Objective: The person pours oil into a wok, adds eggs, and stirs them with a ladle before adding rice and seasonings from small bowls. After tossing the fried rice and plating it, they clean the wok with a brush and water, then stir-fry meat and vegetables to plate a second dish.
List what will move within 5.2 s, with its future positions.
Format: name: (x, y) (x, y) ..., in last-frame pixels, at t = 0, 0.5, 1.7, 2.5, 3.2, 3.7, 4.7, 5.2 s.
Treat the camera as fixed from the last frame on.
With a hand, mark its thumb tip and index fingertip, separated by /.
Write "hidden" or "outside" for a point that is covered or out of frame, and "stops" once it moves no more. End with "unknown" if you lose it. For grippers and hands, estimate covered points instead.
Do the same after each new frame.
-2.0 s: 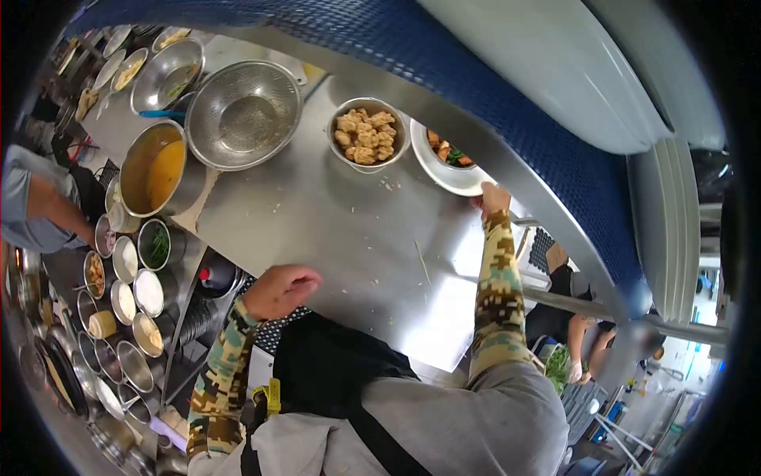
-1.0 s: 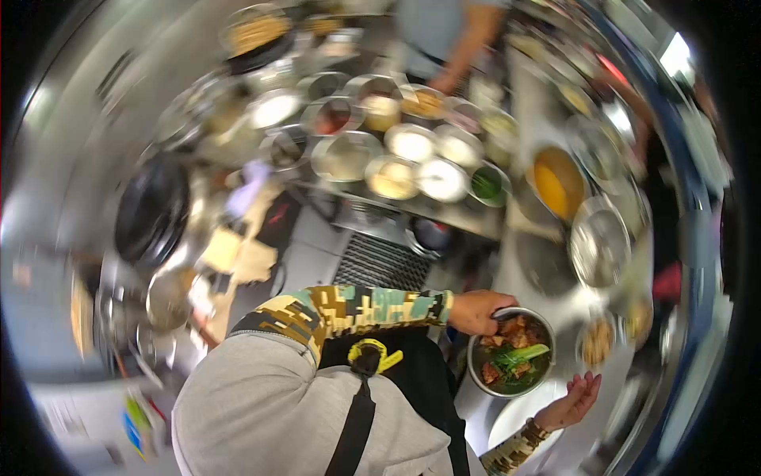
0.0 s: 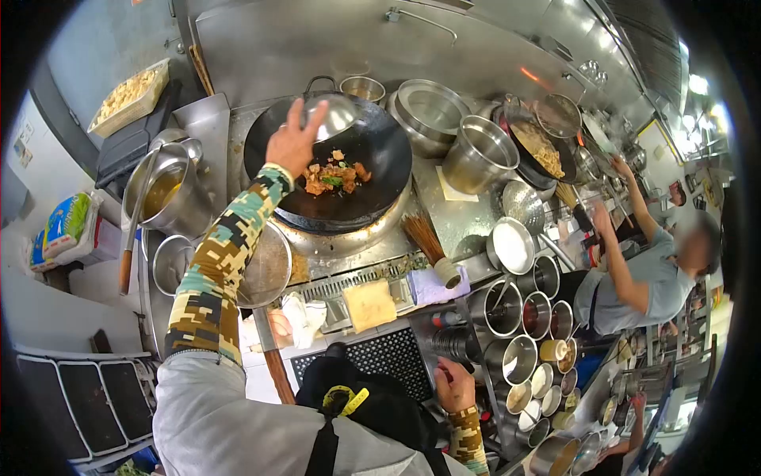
small steel bowl: (329, 117) (465, 365) hidden hidden hidden hidden hidden hidden
long steel ladle with wooden grip: (139, 205) hidden (135, 195) (140, 191) (140, 191) (153, 186) (181, 177) (143, 190)
small fried food piece: hidden hidden hidden (300, 144) (383, 150) (513, 447) hidden hidden
small fried food piece: hidden hidden hidden (337, 133) (452, 275) hidden hidden hidden
left hand: (304, 133)/(323, 103) (442, 362)/(454, 336) (133, 238)/(121, 219) (287, 154)/(292, 150) (377, 147)/(390, 145) (506, 452)/(523, 447) (209, 204)/(197, 173) (145, 230)/(135, 227)
right hand: (438, 371)/(442, 360) (460, 462)/(469, 452) (392, 221)/(390, 218) (344, 129)/(341, 129) (468, 277)/(451, 261) (526, 435)/(520, 431) (469, 438)/(471, 425) (428, 332)/(425, 319)

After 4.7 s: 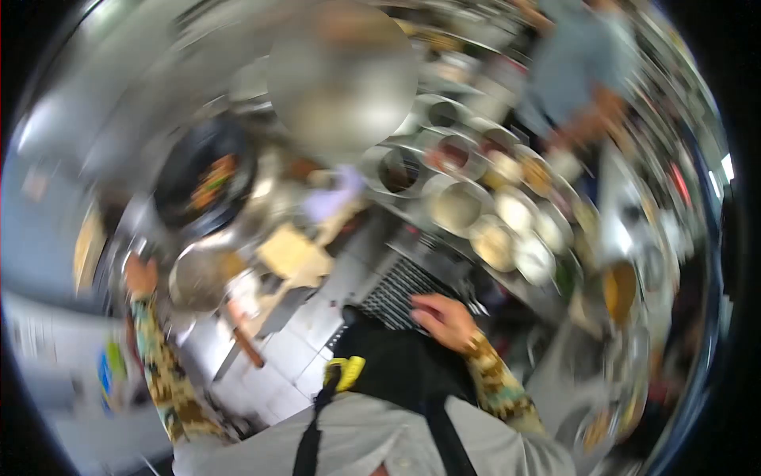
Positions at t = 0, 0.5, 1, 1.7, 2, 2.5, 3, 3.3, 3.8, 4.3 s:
long steel ladle with wooden grip: (134, 262) (126, 290) (168, 206) (136, 214) (132, 257) (151, 196) (392, 138) (461, 177) (460, 162) (237, 135)
white cloth: (248, 292) (248, 292) (248, 292) (248, 292) (244, 288) (207, 289) (221, 211) stops
left hand: (149, 261)/(132, 250) (134, 308)/(129, 311) (190, 214)/(194, 205) (262, 294)/(252, 291) (241, 293)/(232, 292) (187, 290)/(197, 272) (205, 197)/(215, 195) (214, 202)/(220, 196) (213, 196)/(224, 193) (213, 200)/(214, 199)
right hand: (416, 316)/(414, 300) (291, 235)/(290, 227) (198, 226)/(192, 227) (168, 219)/(152, 207) (130, 257)/(126, 259) (194, 188)/(190, 177) (407, 214)/(415, 182) (467, 241)/(477, 214) (477, 216)/(476, 205) (299, 185)/(298, 155)

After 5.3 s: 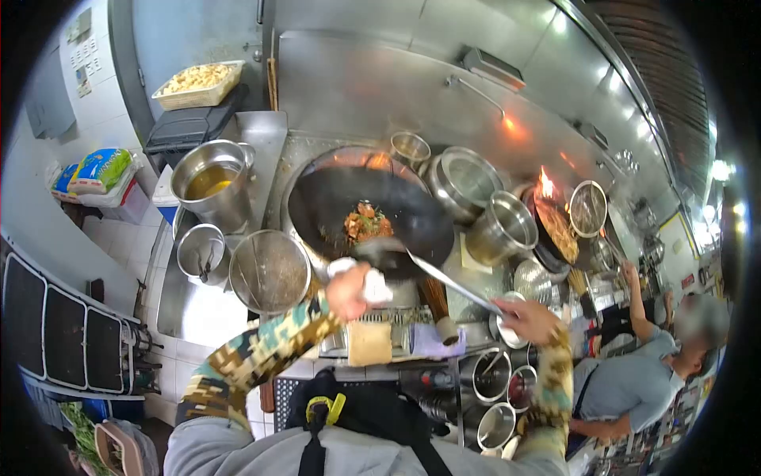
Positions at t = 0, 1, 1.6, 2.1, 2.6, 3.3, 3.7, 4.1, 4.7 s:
portion of meat and green vegetables: (367, 224) (374, 180) (363, 250) (374, 269) (364, 383) outside outside outside hidden
black wok: (371, 221) (370, 229) (376, 231) (383, 272) (363, 400) outside outside outside outside
long steel ladle with wooden grip: (449, 282) (427, 248) (415, 330) outside outside outside outside outside hidden
white cloth: (363, 281) (350, 317) (322, 298) (341, 322) (255, 388) outside outside (203, 475) outside
left hand: (367, 266)/(376, 264) (359, 307)/(365, 300) (326, 283)/(336, 288) (346, 328)/(356, 324) (265, 395)/(273, 399) outside outside outside outside
right hand: (503, 326)/(492, 300) (443, 310)/(451, 285) (409, 383)/(423, 362) outside outside outside outside outside unknown

